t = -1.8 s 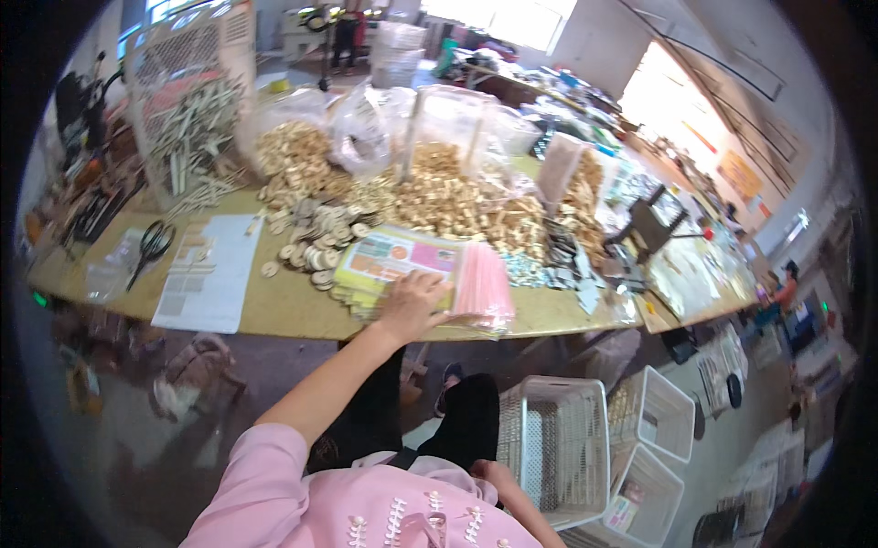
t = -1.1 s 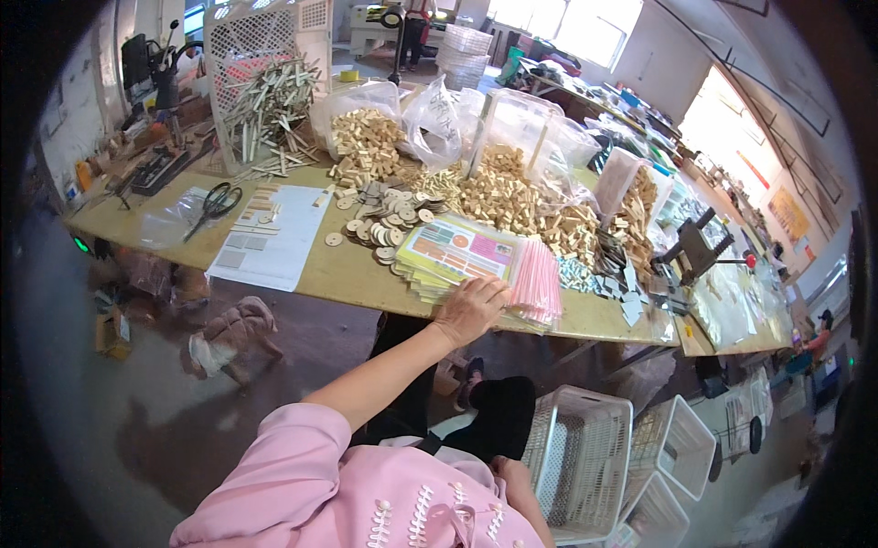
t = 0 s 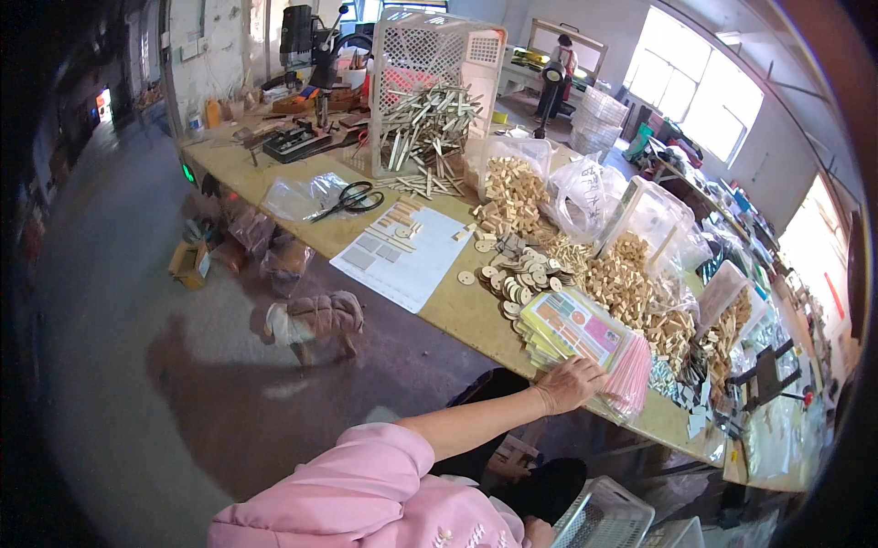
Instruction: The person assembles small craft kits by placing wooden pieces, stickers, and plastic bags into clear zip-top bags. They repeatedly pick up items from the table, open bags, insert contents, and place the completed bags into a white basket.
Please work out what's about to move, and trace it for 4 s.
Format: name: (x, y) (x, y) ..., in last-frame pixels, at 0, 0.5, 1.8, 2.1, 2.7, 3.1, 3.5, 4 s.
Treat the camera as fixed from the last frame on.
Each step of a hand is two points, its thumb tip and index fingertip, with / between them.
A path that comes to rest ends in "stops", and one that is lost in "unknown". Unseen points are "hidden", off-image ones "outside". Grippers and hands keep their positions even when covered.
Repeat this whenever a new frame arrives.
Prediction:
bunch of flat wooden sticks: (429, 126) (429, 126) (446, 116) (443, 122) (454, 127) (448, 132) (458, 134) (459, 137)
left hand: (591, 389)/(605, 376) (586, 392)/(602, 378) (425, 132)/(416, 86) (427, 121)/(418, 74) (424, 134)/(418, 104) (435, 159)/(429, 122) (437, 152)/(426, 120) (369, 87)/(354, 84)

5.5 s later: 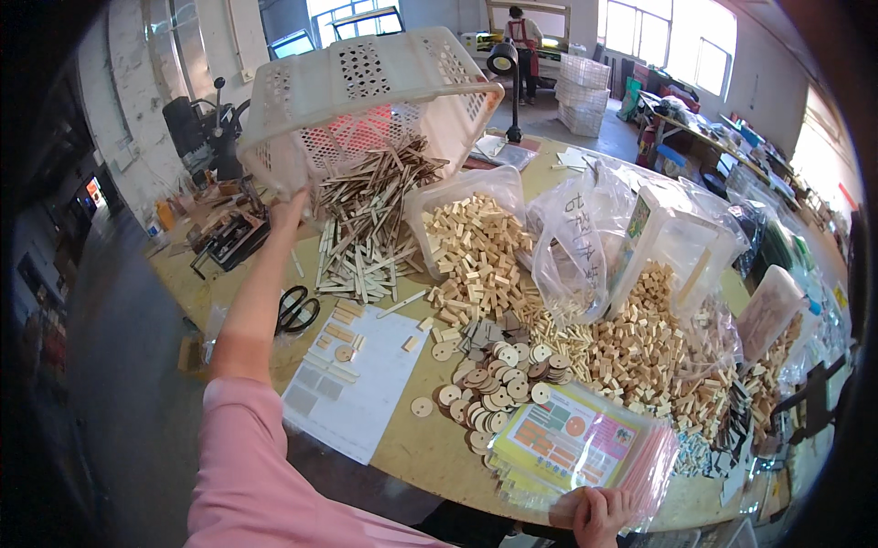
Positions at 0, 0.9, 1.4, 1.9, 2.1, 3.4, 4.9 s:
white perforated plastic basket: (364, 116) (375, 124) (406, 153) (392, 164) (372, 143) (379, 76) (534, 290)
left hand: (305, 187)/(290, 195) (282, 197)/(291, 191) (332, 203)/(339, 198) (280, 212)/(303, 198) (278, 191)/(298, 176) (248, 114)/(275, 104) (181, 404)/(194, 366)

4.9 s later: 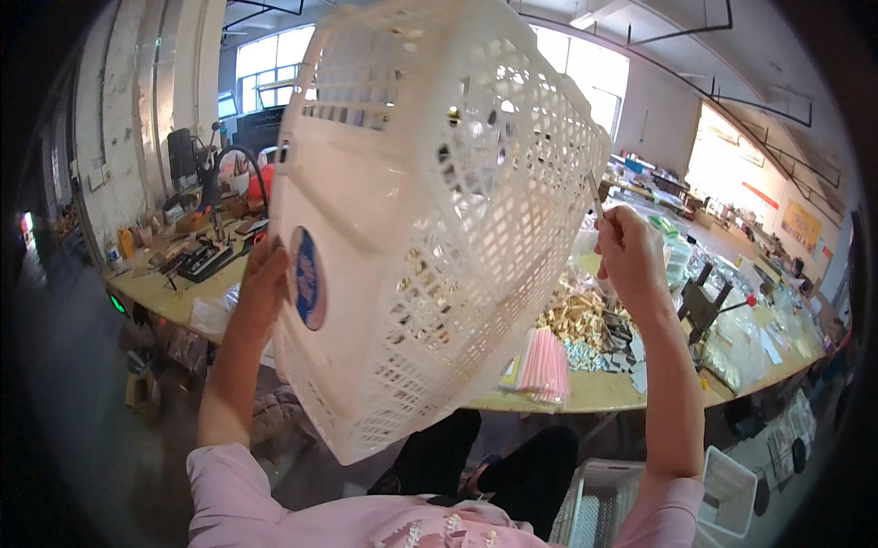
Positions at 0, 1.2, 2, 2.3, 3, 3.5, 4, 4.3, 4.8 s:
white perforated plastic basket: (432, 226) (138, 430) (306, 510) (302, 493) stops
single flat wooden stick: (597, 197) (475, 304) (509, 366) (450, 391) (369, 337) hidden hidden hidden hidden
left hand: (278, 247)/(290, 232) (148, 473)/(139, 464) (333, 540)/(327, 536) (330, 487)/(333, 489) (361, 316)/(370, 324) (504, 396)/(515, 352) (496, 380)/(496, 373) (515, 375)/(509, 374) (510, 382)/(513, 371)
right hand: (602, 221)/(604, 235) (486, 329)/(479, 336) (522, 374)/(518, 379) (462, 412)/(459, 415) (483, 455)/(477, 456) (493, 463)/(488, 463) (497, 457)/(495, 457) (507, 466)/(503, 466) (521, 440)/(520, 436)

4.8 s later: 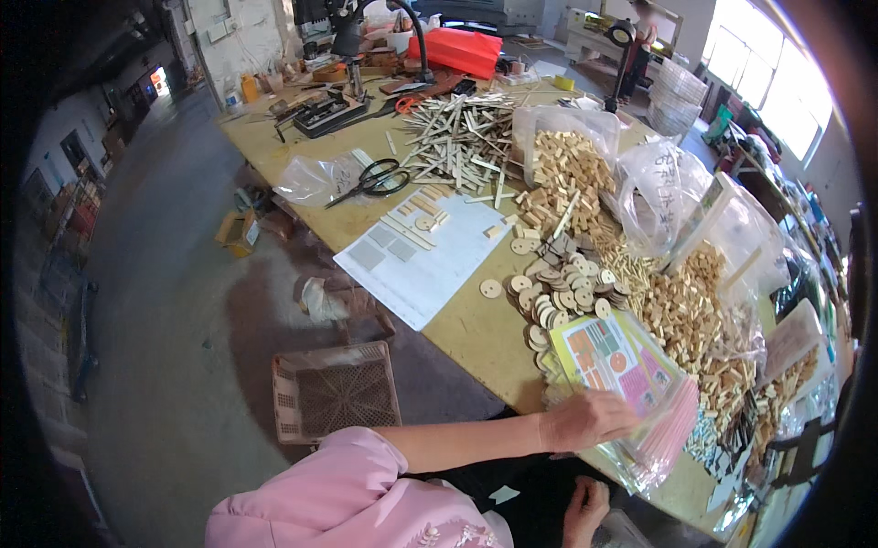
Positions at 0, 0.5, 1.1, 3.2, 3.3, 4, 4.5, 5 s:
left hand: (619, 432)/(630, 420) (609, 450)/(615, 441) (604, 453)/(615, 444) (612, 443)/(606, 438) (612, 444)/(606, 439) stops
right hand: (579, 484)/(582, 479) (575, 472)/(577, 473) (581, 478)/(586, 477) (594, 478)/(597, 478) stops

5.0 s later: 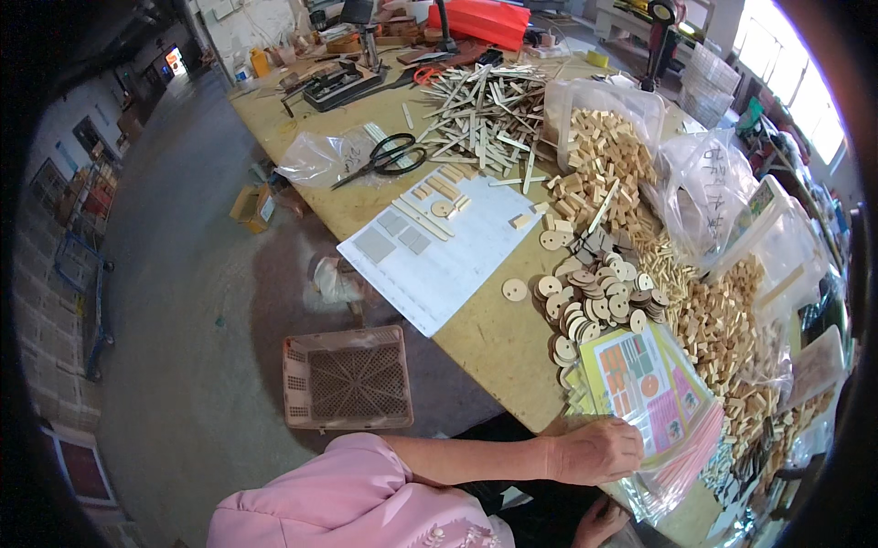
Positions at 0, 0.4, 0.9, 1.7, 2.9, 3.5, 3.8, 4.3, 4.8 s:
clear zip bag with printed card: (635, 389) (634, 390) (642, 395) (640, 398) (640, 393) (635, 388) (637, 387) (624, 374) (622, 378)
left hand: (623, 473)/(628, 466) (621, 469)/(632, 463) (625, 451)/(635, 450) (612, 442)/(624, 443) (623, 454)/(631, 452) (624, 459)/(629, 455) (628, 462)/(632, 458) (625, 464)/(642, 455) (624, 463)/(640, 457)
right hand: (606, 494)/(611, 492) (602, 497)/(608, 489) (595, 498)/(601, 496) outside (727, 473)/(739, 453) (721, 375)/(726, 351) (699, 345)/(697, 327) (648, 343)/(643, 321) (647, 270)/(647, 245)

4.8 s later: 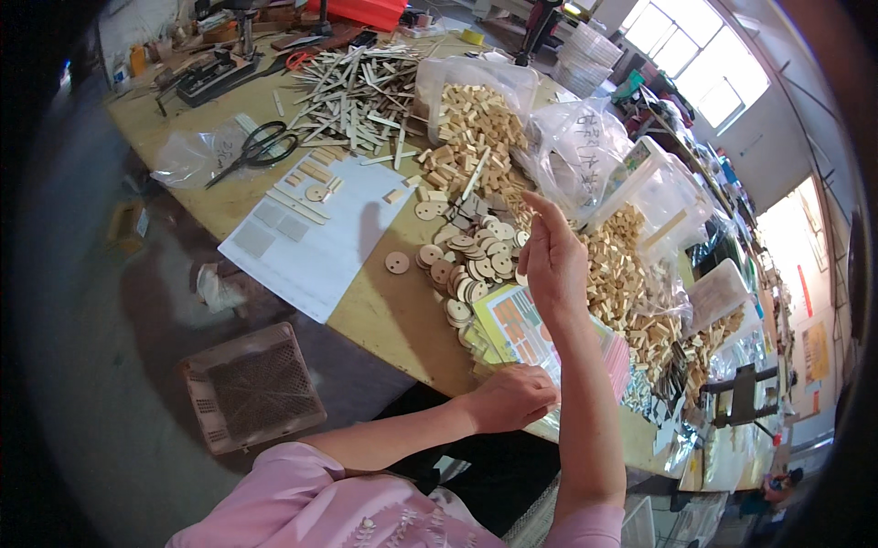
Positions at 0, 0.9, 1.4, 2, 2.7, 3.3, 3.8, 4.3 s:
clear zip bag with printed card: (519, 329) (572, 411) (482, 449) (485, 451) (502, 460) (599, 521) (561, 532) (557, 509)
left hand: (544, 405)/(559, 396) (534, 472)/(560, 470) (450, 492)/(466, 490) (474, 430)/(474, 430) (468, 486)/(487, 476) (546, 489)/(567, 483) (506, 509)/(513, 505) (475, 483)/(472, 474)
right hand: (525, 227)/(523, 204) (546, 488)/(541, 476) (464, 491)/(453, 492) (482, 465)/(473, 475) (504, 480)/(503, 469) outside outside (555, 528)/(558, 528)

